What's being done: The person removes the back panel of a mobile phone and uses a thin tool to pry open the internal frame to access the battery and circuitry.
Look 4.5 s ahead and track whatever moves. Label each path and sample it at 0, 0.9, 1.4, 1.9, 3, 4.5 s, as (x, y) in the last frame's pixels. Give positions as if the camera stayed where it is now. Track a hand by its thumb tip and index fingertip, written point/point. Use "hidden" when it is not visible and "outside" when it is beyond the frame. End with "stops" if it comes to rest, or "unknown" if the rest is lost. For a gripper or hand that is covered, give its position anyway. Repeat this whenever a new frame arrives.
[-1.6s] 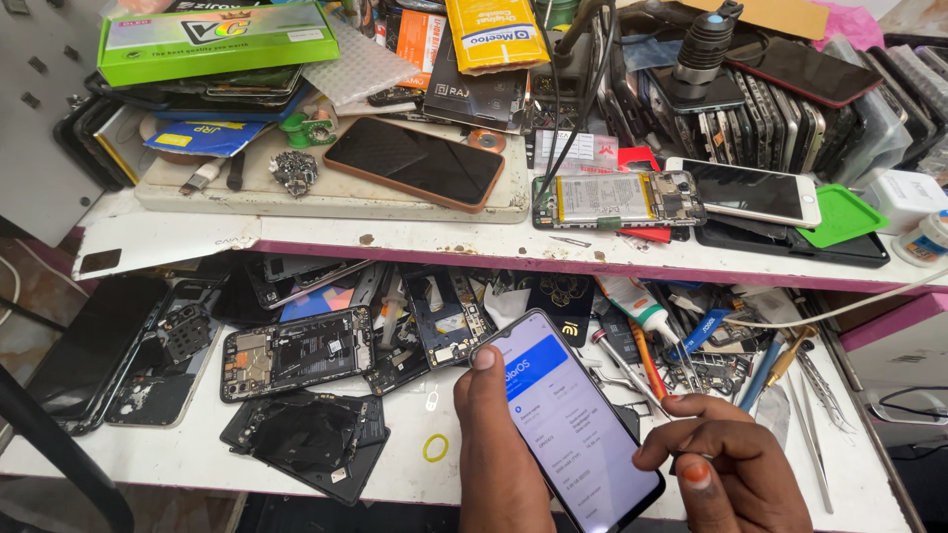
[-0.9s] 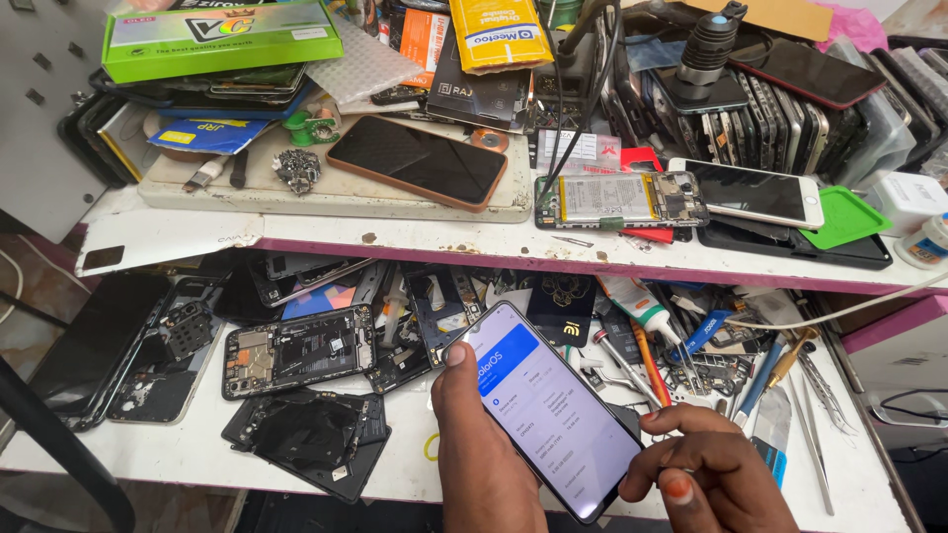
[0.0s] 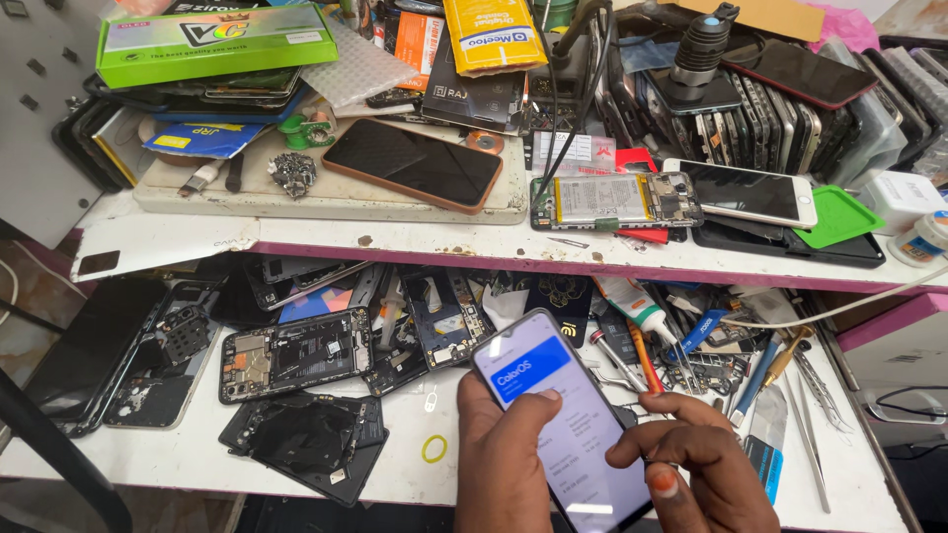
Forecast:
smartphone with rose-gold frame: (567, 425) (568, 424) (535, 406) (570, 423) (584, 440) (516, 427)
thin metal pry blade: (664, 463) (677, 468) (670, 473) (673, 469) (692, 476) (642, 468)
left hand: (541, 390)/(528, 357) (510, 355)/(523, 356) (457, 345)/(481, 351) (480, 348)/(517, 328) (571, 366)/(535, 363) (463, 372)/(458, 361)
right hand: (653, 462)/(657, 456) (667, 464)/(669, 459) (659, 470)/(657, 463) (684, 463)/(680, 456) (726, 462)/(710, 460) (648, 470)/(659, 463)

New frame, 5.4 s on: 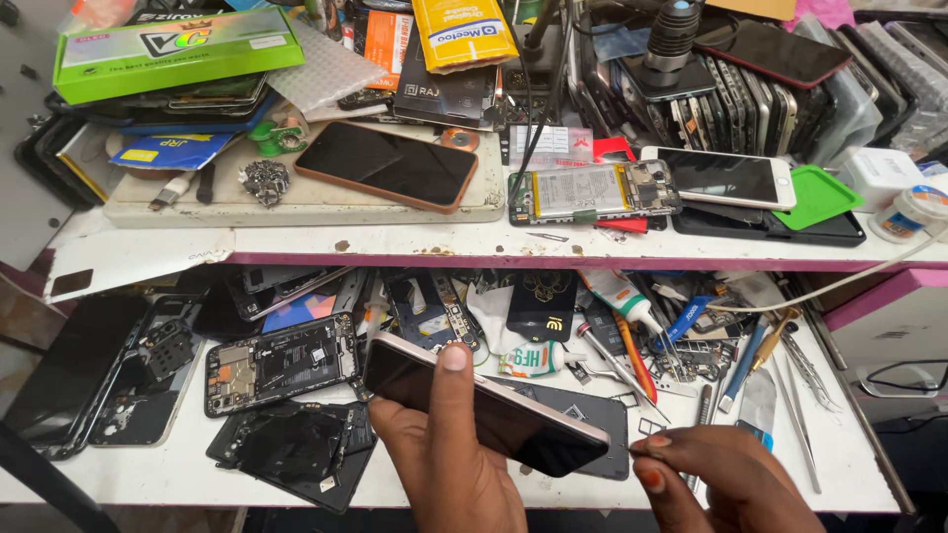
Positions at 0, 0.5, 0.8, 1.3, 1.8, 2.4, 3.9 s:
smartphone with rose-gold frame: (492, 406) (492, 415) (490, 415) (486, 418) (494, 426) (495, 419) (518, 428)
thin metal pry blade: (637, 452) (613, 459) (606, 456) (602, 454) (617, 449) (627, 459) (620, 464)
left hand: (451, 356)/(424, 345) (499, 366)/(434, 347) (505, 369)/(430, 341) (522, 372)/(444, 352) (572, 402)/(453, 383) (511, 370)/(441, 363) (572, 405)/(486, 366)
right hand: (645, 460)/(657, 445) (615, 461)/(630, 447) (609, 464)/(629, 459) (613, 472)/(622, 458) (630, 457)/(647, 440) (634, 466)/(654, 455) (617, 479)/(638, 479)

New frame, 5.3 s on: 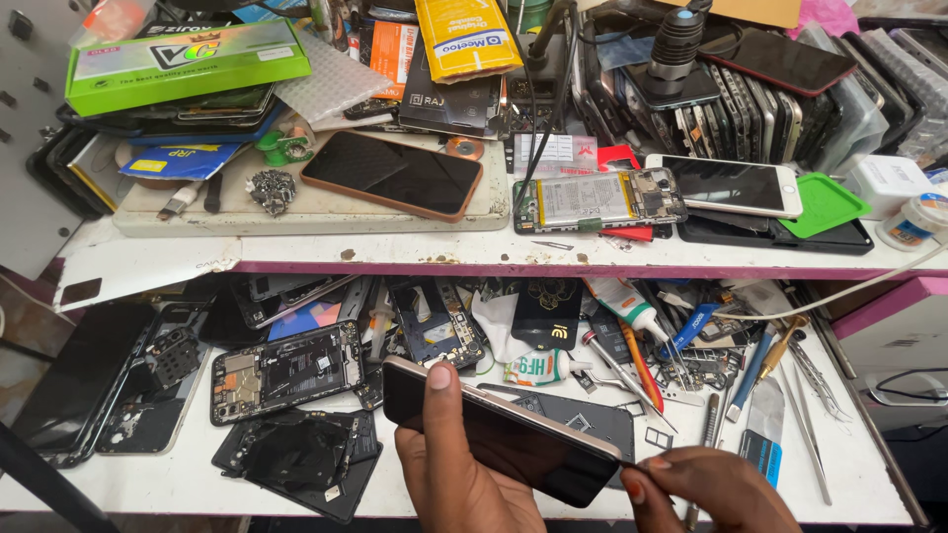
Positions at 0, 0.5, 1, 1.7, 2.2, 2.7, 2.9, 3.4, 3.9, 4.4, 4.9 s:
smartphone with rose-gold frame: (504, 434) (506, 437) (539, 447) (537, 441) (558, 409) (563, 411) (540, 413) (550, 410) (556, 406) (562, 419) (578, 433)
thin metal pry blade: (630, 465) (614, 466) (718, 407) (742, 382) stops
left hand: (440, 372)/(449, 357) (443, 376)/(453, 363) (474, 362)/(491, 373) (466, 372)/(515, 399) (569, 395)/(519, 354) (571, 415)/(518, 356) (521, 396)/(568, 365) (522, 405)/(598, 371) (521, 407)/(591, 362) (512, 398)/(554, 327) (501, 363)/(590, 358)
right hand: (647, 452)/(654, 447) (627, 479)/(635, 465) (707, 413)/(717, 406) (614, 516)/(592, 467) (633, 483)/(604, 448) (650, 471)/(624, 449) (604, 507)/(603, 455) (610, 524)/(594, 464) (619, 519)/(596, 469) (618, 518)/(626, 495) (643, 470)/(642, 434)

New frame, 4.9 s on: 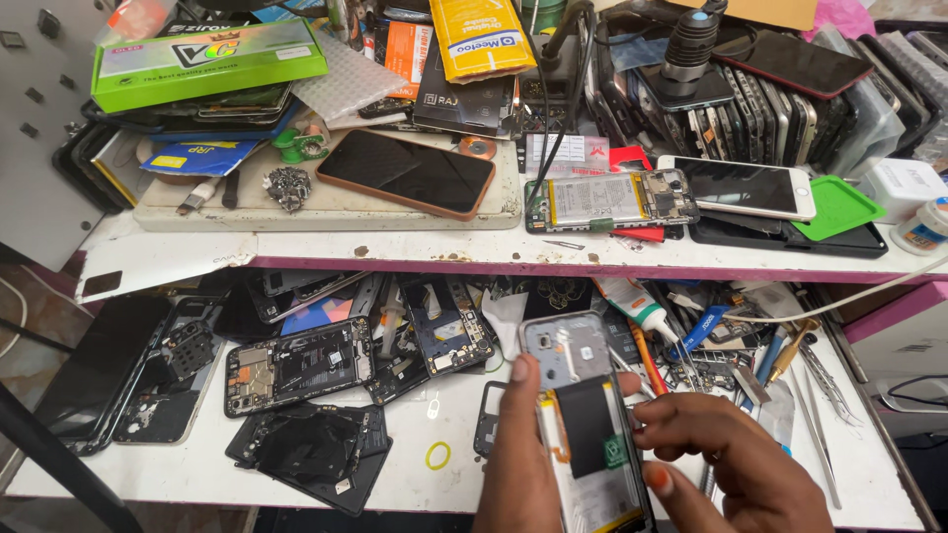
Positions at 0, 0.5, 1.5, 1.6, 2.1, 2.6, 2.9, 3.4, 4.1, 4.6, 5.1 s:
smartphone with rose-gold frame: (587, 429) (636, 443) (656, 459) (658, 459) (649, 459) (631, 448) (635, 455) (638, 455) (636, 454) (633, 448) (662, 469)
left hand: (512, 359)/(599, 355) (601, 385)/(648, 375) (633, 395)/(664, 383) (633, 400)/(671, 390) (599, 388)/(665, 398) (557, 371)/(609, 370) (570, 385)/(643, 392) (576, 387)/(645, 387) (632, 467)/(649, 399) (633, 407)/(648, 370) (623, 406)/(639, 401)
right hand: (652, 467)/(651, 431) (656, 443)/(662, 425) (668, 462)/(645, 428) (670, 462)/(645, 427) (673, 463)/(655, 440) (684, 470)/(692, 456) (676, 493)/(675, 436) (658, 492)/(669, 439) (693, 444)/(681, 452) (676, 478)/(682, 438) (671, 473)/(658, 427)

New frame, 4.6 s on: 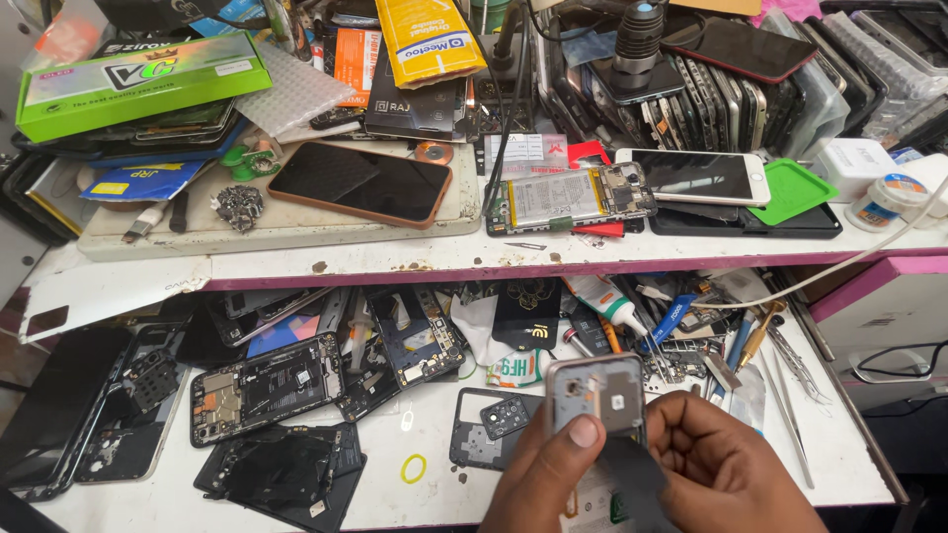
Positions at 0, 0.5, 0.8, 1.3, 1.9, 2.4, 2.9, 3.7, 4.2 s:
smartphone with rose-gold frame: (597, 452) (630, 468) (635, 471) (623, 466) (613, 456) (641, 465) (637, 465) (675, 483) (654, 480)
left hand: (584, 414)/(606, 371) (584, 410)/(605, 401) (593, 411)/(616, 403) (580, 412)/(598, 405) (552, 397)/(628, 397) (584, 419)/(613, 423) (569, 405)/(626, 413) (657, 449)/(676, 512) (663, 471)/(618, 499)
right hand: (645, 476)/(649, 435) (639, 471)/(626, 425) (641, 486)/(625, 430) (644, 467)/(636, 421) (680, 431)/(664, 378) (660, 433)/(671, 396) (659, 436)/(665, 396) (684, 504)/(700, 432) (687, 510)/(709, 452)

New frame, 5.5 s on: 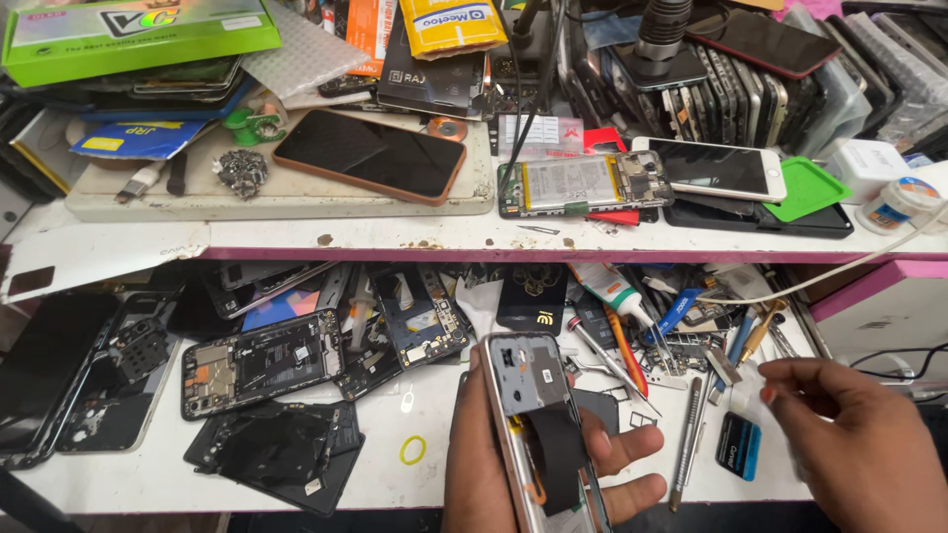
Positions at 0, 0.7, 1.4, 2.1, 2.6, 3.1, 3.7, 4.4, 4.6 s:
smartphone with rose-gold frame: (542, 438) (575, 433) (599, 428) (614, 429) (633, 442) (597, 439) (570, 429) (588, 418) (593, 418)
thin metal pry blade: (723, 366) (712, 404) (699, 452) (712, 456) (703, 450) (752, 376) (729, 372) stops
left hand: (470, 364)/(573, 382) (530, 359)/(562, 374) (604, 388)/(563, 361) (650, 423)/(564, 368) (672, 440)/(604, 396) (536, 374)/(564, 376) (496, 351)/(580, 356) (531, 341)/(595, 373) (541, 353)/(616, 372)
right hand: (774, 400)/(776, 385) (769, 376)/(777, 384) (693, 466)/(706, 444) (746, 434)/(729, 460) (736, 461)/(726, 430) (742, 383)/(756, 370) (663, 440)/(667, 446) (664, 451)/(688, 460) (704, 442)/(667, 446)

